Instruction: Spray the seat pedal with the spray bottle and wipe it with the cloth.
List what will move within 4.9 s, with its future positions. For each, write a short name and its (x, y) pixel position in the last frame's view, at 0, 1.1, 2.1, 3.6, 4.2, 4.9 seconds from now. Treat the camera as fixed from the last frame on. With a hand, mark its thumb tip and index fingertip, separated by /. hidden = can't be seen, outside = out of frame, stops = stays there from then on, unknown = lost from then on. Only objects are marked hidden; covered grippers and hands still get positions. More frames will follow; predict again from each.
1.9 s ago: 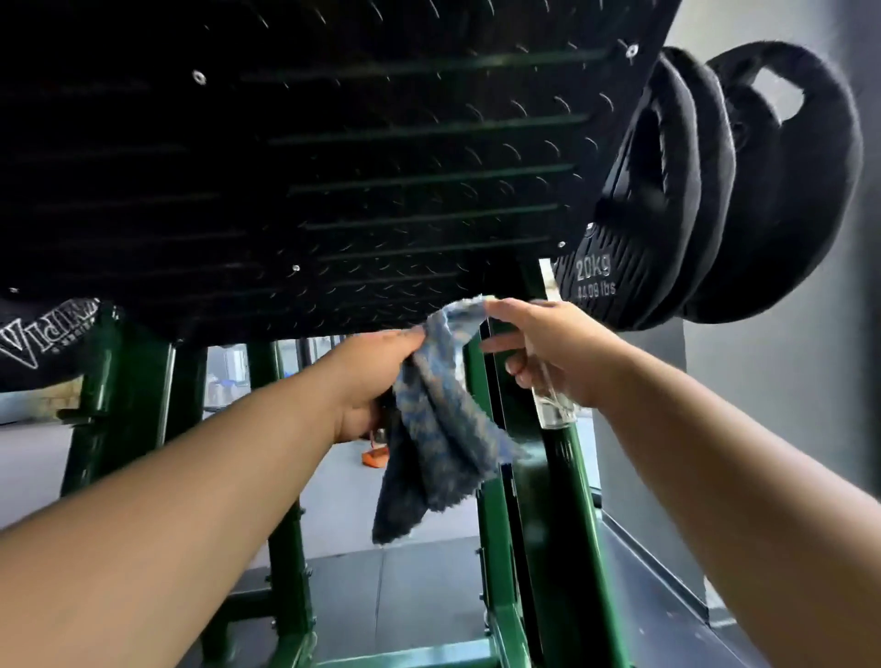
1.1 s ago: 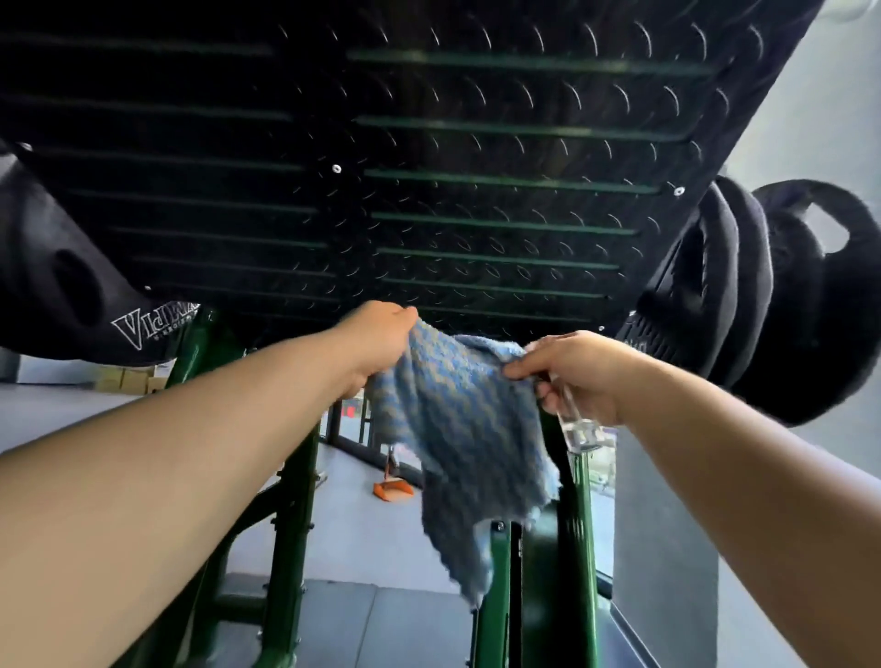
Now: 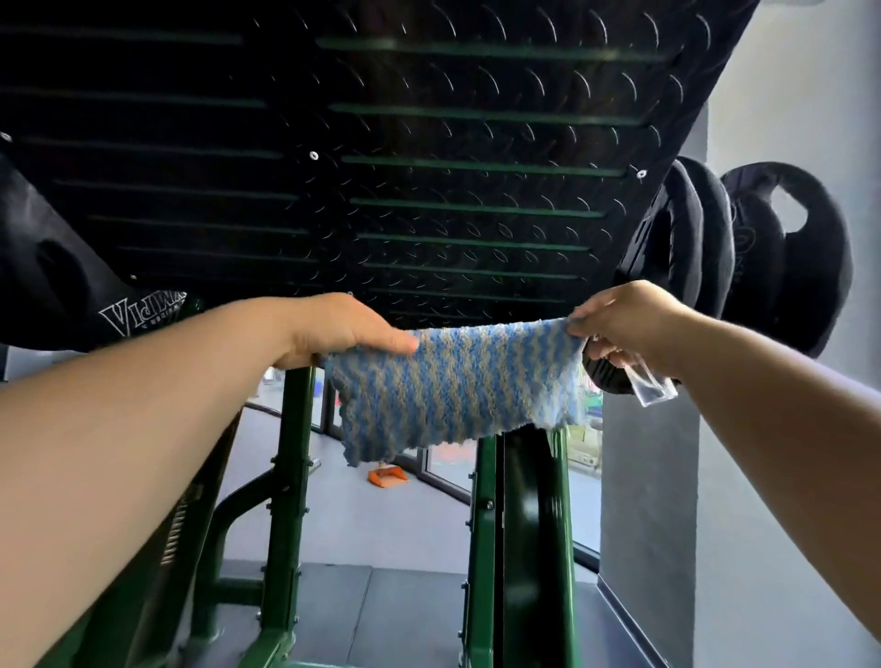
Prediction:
blue patterned cloth: (454, 386) (440, 346) (470, 293) (420, 258) (454, 274) (402, 262)
small clear spray bottle: (643, 375) (527, 371) (609, 130) (525, 84) (623, 57) (475, 36)
left hand: (419, 348)/(403, 366) (421, 313)/(423, 285) (480, 240)/(490, 252) (432, 192)/(444, 206) (468, 206)/(485, 221) (409, 196)/(426, 212)
right hand: (572, 333)/(572, 330) (521, 344)/(494, 312) (604, 39)/(592, 147) (476, 55)/(486, 105) outside/(599, 59) outside/(466, 48)

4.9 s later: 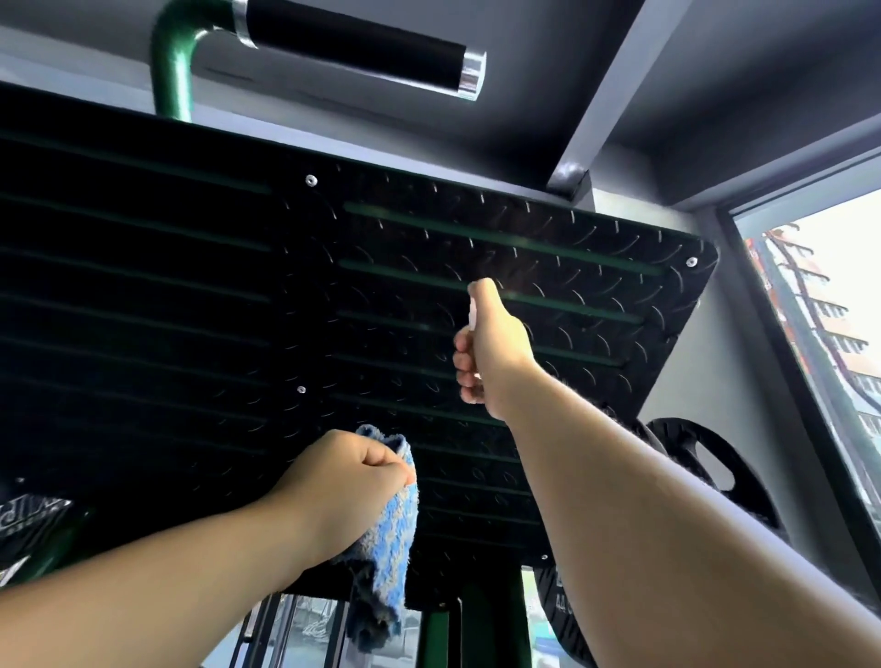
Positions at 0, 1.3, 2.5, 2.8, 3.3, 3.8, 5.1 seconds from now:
blue patterned cloth: (387, 540) (303, 641) (180, 575) (51, 577) outside outside (89, 486)
small clear spray bottle: (475, 337) hidden hidden hidden hidden (51, 406) (102, 442)
left hand: (402, 464)/(419, 482) (326, 560)/(336, 584) (218, 496)/(203, 514) (94, 491)/(78, 512) outside outside (66, 383)/(122, 414)
right hand: (470, 292)/(467, 346) (413, 451)/(432, 499) (227, 358)/(256, 403) (131, 234)/(153, 292) (1, 290)/(38, 350) outside/(44, 426) (93, 462)/(90, 459)

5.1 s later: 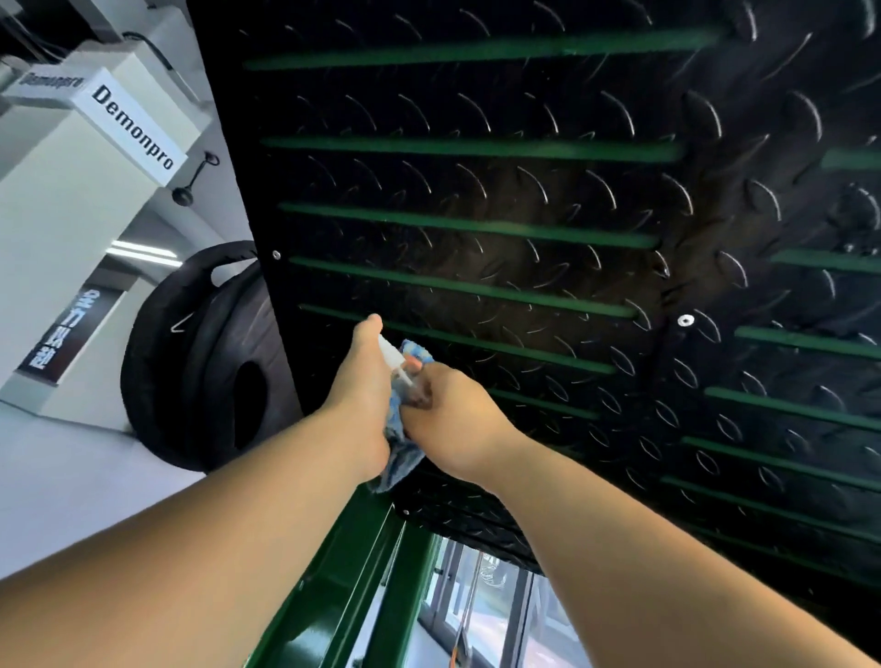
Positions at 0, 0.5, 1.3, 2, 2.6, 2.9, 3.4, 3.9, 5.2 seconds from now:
blue patterned cloth: (401, 434) (430, 462) (561, 574) outside hidden hidden hidden hidden hidden
small clear spray bottle: (410, 384) (422, 395) (569, 490) outside hidden hidden hidden hidden hidden
left hand: (375, 311)/(419, 354) (399, 345)/(449, 382) (520, 433)/(556, 488) outside unknown
right hand: (406, 407)/(411, 403) (429, 432)/(426, 436) (567, 539)/(594, 533) outside unknown

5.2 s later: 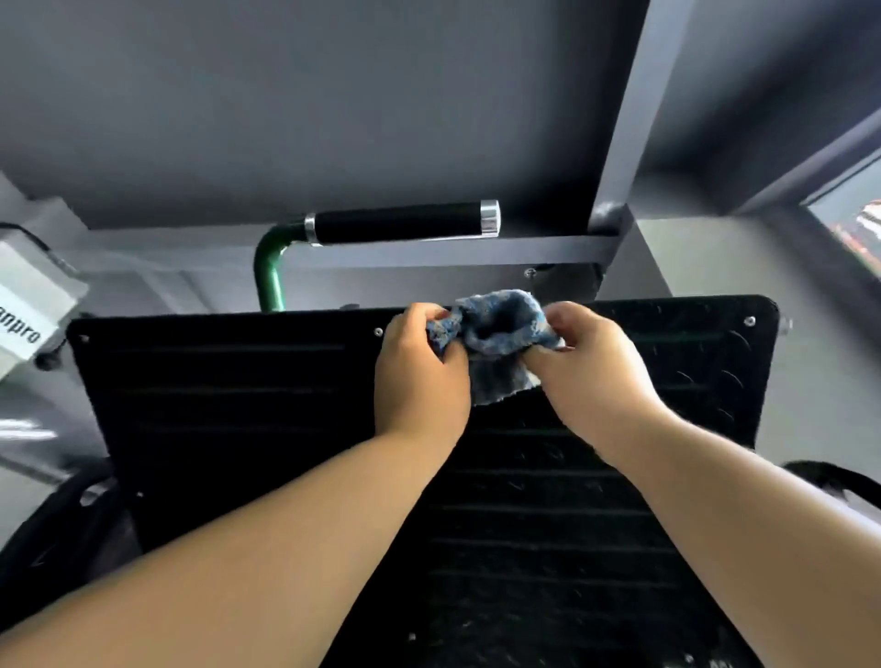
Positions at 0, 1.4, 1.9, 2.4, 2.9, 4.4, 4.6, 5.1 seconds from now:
blue patterned cloth: (496, 340) (309, 239) (282, 258) (277, 267) (285, 256) (501, 178) (429, 197) (461, 189)
left hand: (449, 333)/(448, 311) (300, 239)/(298, 220) (308, 261)/(297, 248) (288, 289)/(269, 289) (308, 268)/(299, 254) (484, 202)/(473, 202) (398, 214)/(400, 200) (424, 202)/(423, 187)
right hand: (528, 351)/(508, 327) (392, 229)/(385, 232) (401, 230)/(384, 230) (387, 239)/(375, 217) (395, 246)/(378, 216) (509, 280)/(489, 207) (507, 287)/(501, 200) (510, 290)/(511, 208)

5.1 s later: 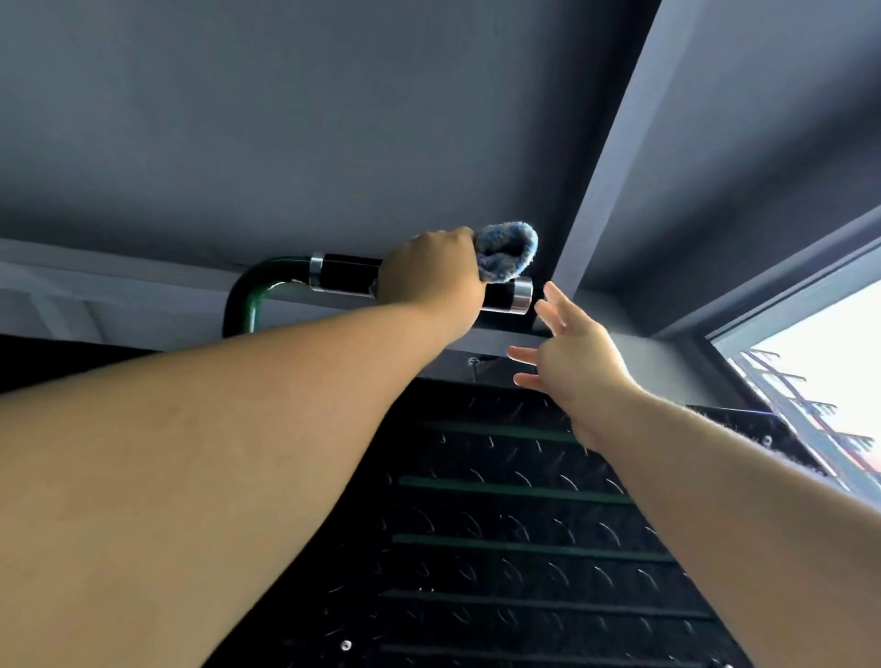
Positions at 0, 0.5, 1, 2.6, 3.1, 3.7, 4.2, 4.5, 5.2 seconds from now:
blue patterned cloth: (502, 253) (566, 270) (365, 232) (504, 316) (331, 322) (432, 321) (315, 281) (412, 291) (535, 311)
left hand: (463, 258)/(461, 245) (567, 320)/(571, 253) (291, 229)/(296, 278) (271, 249)/(281, 283) (257, 251)/(273, 277) (240, 276)/(257, 274) (256, 272)/(265, 247) (331, 237)/(338, 207) (407, 308)/(416, 259)
right hand: (545, 364)/(549, 281) (559, 266)/(526, 283) (362, 231)/(353, 246) (487, 320)/(482, 302) (330, 316)/(322, 295) (435, 309)/(442, 297) (346, 335)/(316, 336) (464, 346)/(433, 343) (536, 330)/(519, 297)

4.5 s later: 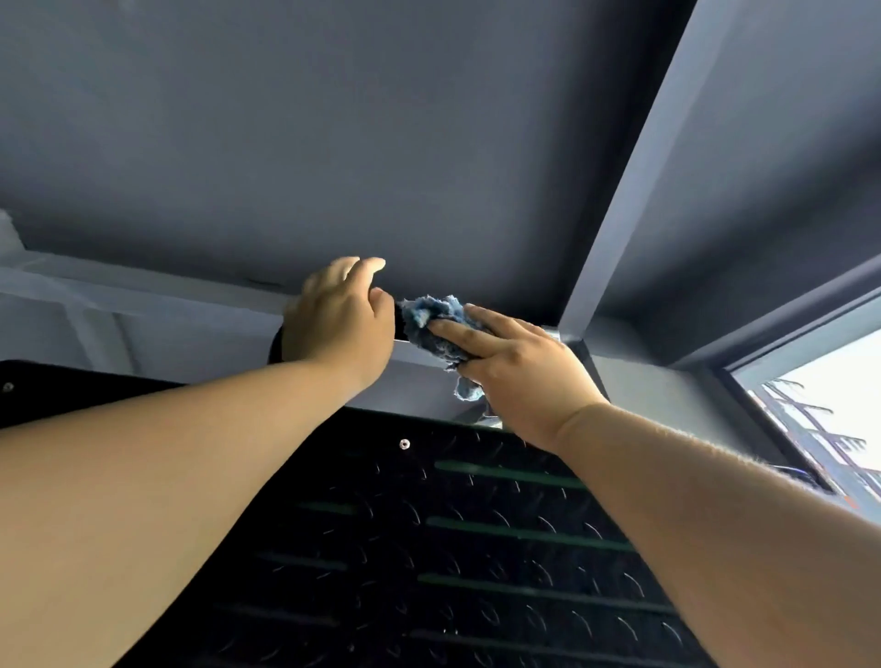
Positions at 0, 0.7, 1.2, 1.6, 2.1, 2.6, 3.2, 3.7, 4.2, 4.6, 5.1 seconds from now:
blue patterned cloth: (443, 333) (560, 358) (420, 358) (380, 361) (618, 422) (768, 502) (754, 518) (779, 521) (805, 593) (749, 531) (744, 581)
left hand: (373, 285)/(378, 255) (439, 350)/(448, 304) (339, 386)/(359, 318) (319, 410)/(346, 333) (483, 555)/(511, 485) (648, 556)/(658, 485) (660, 545)/(670, 472) (656, 542)/(670, 474) (778, 638)/(806, 554) (739, 604)/(731, 566) (728, 645)/(745, 630)
right hand: (491, 387)/(461, 384) (561, 376)/(545, 345) (419, 367)/(410, 339) (381, 367)/(373, 339) (606, 439)/(597, 405) (786, 560)/(765, 466) (737, 567)/(764, 496) (754, 554)/(800, 497) (786, 577)/(751, 578) (815, 558)/(748, 565) (809, 560)/(742, 559)

